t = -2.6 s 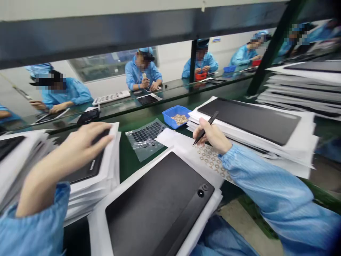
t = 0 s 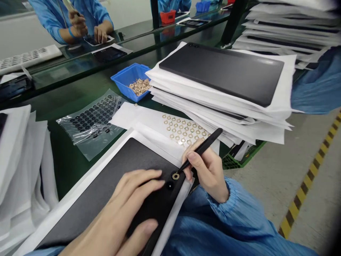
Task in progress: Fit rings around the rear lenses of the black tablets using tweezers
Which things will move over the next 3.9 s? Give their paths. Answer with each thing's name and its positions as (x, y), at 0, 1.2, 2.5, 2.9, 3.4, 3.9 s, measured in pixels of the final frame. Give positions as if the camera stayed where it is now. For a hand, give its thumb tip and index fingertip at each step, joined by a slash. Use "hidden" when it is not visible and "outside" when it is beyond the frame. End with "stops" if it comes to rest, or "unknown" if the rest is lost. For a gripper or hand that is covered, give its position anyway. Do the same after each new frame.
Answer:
black tweezers: (200, 150) (200, 149) (211, 154) (210, 159) (159, 61) (106, 75)
right hand: (188, 152)/(188, 160) (187, 151)/(188, 160) (193, 160)/(189, 162) (189, 164)/(188, 164) (142, 64)/(146, 72) (99, 83)/(105, 87)

